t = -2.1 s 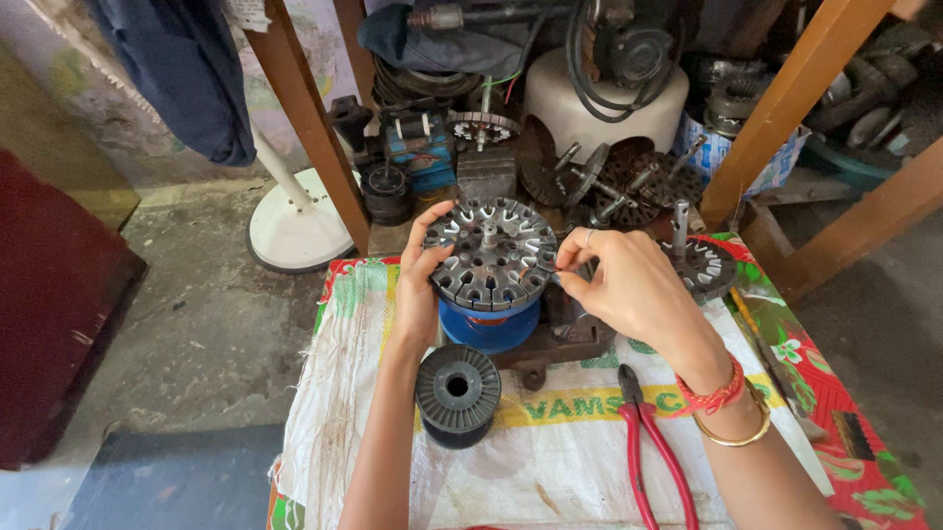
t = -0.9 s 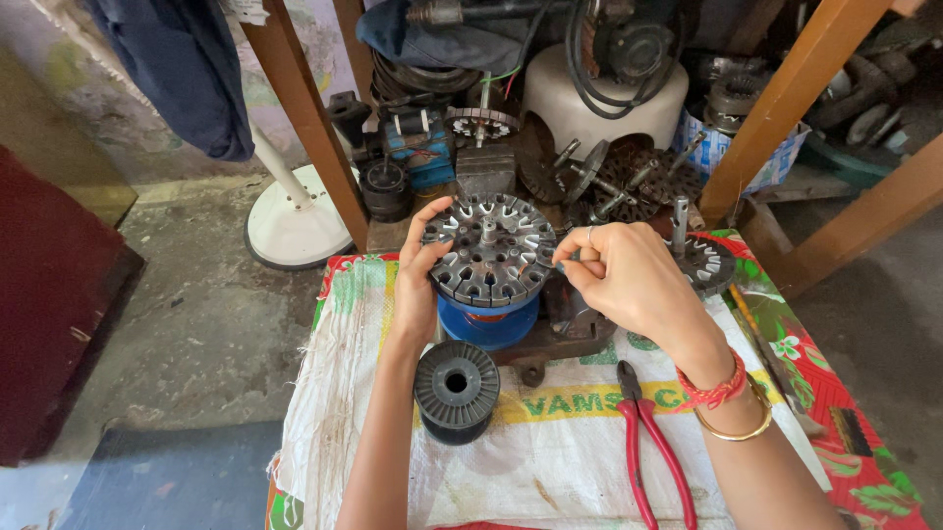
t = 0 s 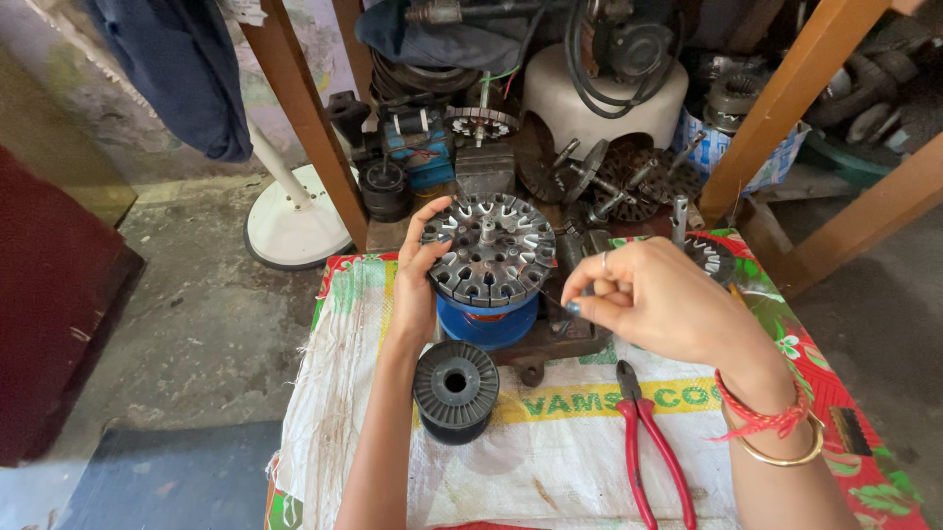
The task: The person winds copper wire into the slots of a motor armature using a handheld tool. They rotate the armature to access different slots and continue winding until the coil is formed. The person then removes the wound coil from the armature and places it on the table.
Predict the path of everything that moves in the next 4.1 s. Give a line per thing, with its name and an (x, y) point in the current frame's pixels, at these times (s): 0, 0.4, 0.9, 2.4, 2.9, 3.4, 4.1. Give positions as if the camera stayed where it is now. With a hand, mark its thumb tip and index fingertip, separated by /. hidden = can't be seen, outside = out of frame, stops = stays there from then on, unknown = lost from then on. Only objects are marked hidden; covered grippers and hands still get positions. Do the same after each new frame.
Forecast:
thin copper wire strand: (554, 302) (533, 319) (559, 325) (554, 269) (548, 282) (535, 312) (567, 264)
right hand: (586, 308)/(574, 300) (562, 342)/(546, 330) (598, 335)/(582, 330) (568, 276)/(564, 266) (564, 283)/(556, 282) (576, 321)/(547, 318) (605, 262)/(594, 269)

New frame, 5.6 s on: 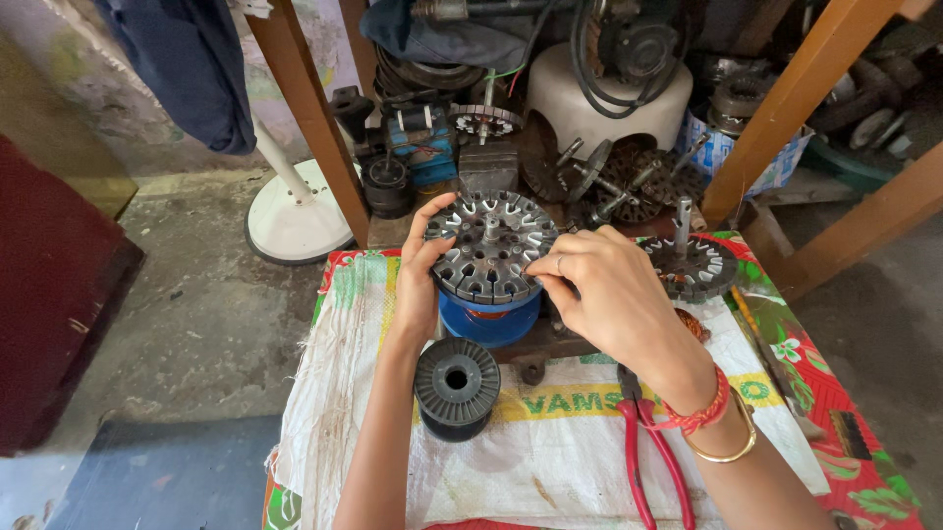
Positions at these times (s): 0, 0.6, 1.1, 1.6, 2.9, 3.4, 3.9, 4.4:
thin copper wire strand: (526, 274) (533, 304) (566, 278) (568, 269) (551, 257) (545, 281) (545, 288) (553, 294)
right hand: (544, 279)/(534, 271) (556, 311)/(544, 301) (606, 278)/(581, 272) (597, 277)/(583, 277) (574, 266)/(558, 246) (556, 288)/(550, 279) (559, 298)/(549, 285) (568, 305)/(562, 292)

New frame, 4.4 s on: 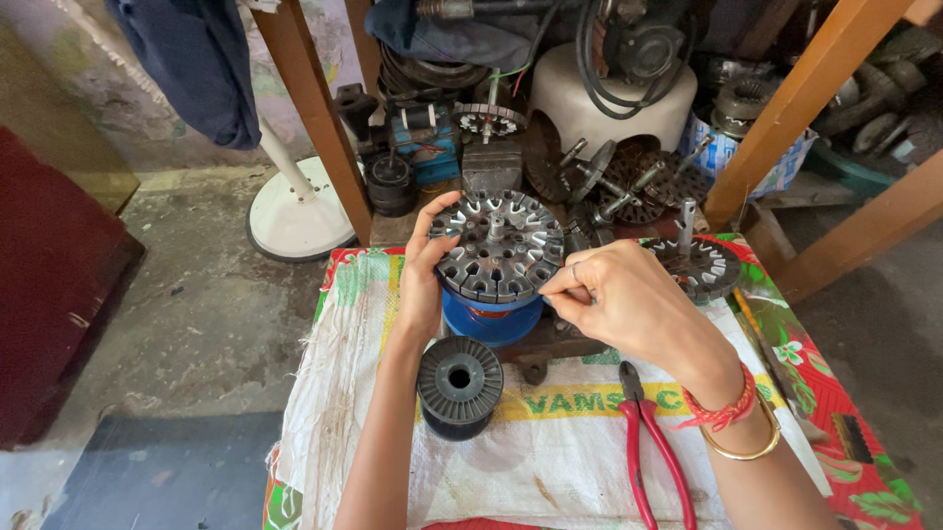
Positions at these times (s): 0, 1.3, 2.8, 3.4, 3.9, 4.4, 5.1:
thin copper wire strand: (539, 293) (562, 251) (529, 312) (575, 270) (579, 239) (584, 236) (527, 295)
right hand: (554, 304)/(549, 291) (601, 237)/(594, 229) (547, 322)/(538, 314) (609, 270)/(602, 259) (619, 229)/(612, 216) (621, 224)/(614, 204) (540, 303)/(535, 290)

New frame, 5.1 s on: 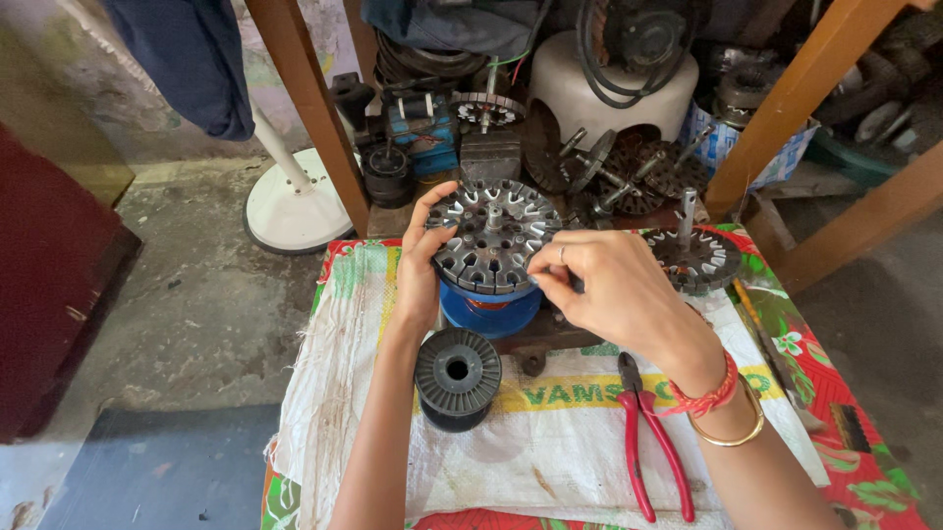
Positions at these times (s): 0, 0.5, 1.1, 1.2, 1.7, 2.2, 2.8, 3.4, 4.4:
thin copper wire strand: (529, 275) (533, 293) (569, 254) (567, 259) (573, 229) (551, 310) (575, 266) (579, 235) (567, 264)
right hand: (542, 282)/(537, 270) (552, 306)/(544, 296) (597, 256)/(580, 245) (593, 260)/(576, 247) (610, 219)/(598, 209) (581, 310)/(565, 316) (619, 279)/(590, 266) (637, 263)/(597, 223) (581, 270)/(575, 256)

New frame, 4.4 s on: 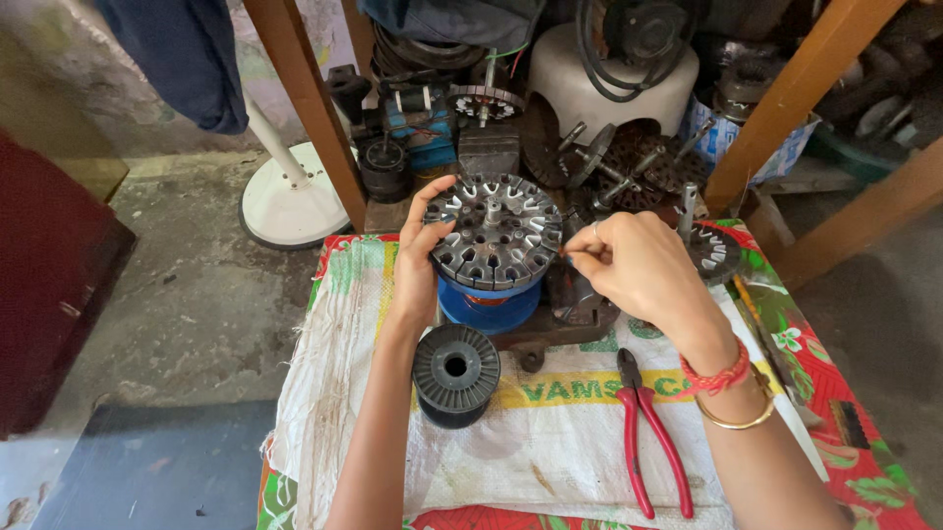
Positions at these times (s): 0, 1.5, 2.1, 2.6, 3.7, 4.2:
thin copper wire strand: (561, 253) (561, 299) (579, 237) (548, 318) (544, 300) (570, 222)
right hand: (576, 259)/(569, 246) (603, 290)/(569, 293) (616, 241)/(608, 251) (594, 340)/(566, 351) (561, 300)/(553, 296) (598, 223)/(585, 221)

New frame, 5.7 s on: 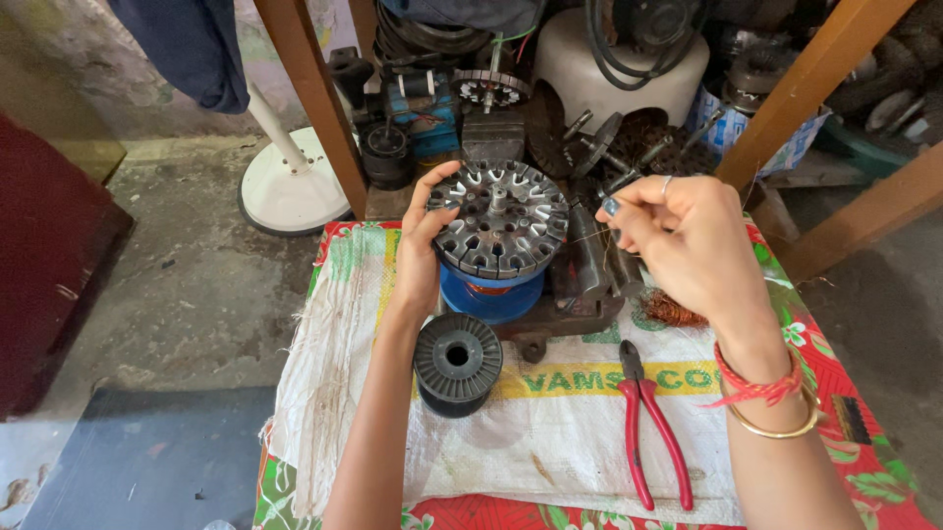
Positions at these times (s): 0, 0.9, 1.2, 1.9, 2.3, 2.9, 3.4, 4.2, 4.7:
thin copper wire strand: (589, 236) (617, 186) (569, 226) (565, 233) (543, 281) (537, 293) (586, 253) (813, 208) hidden
right hand: (614, 209)/(608, 214) (656, 193)/(669, 169) (582, 252)/(580, 221) (583, 230)/(573, 231) (577, 290)/(554, 290) (582, 303)/(548, 301) (648, 259)/(633, 263) (879, 205)/(878, 186) (529, 250)/(553, 178)

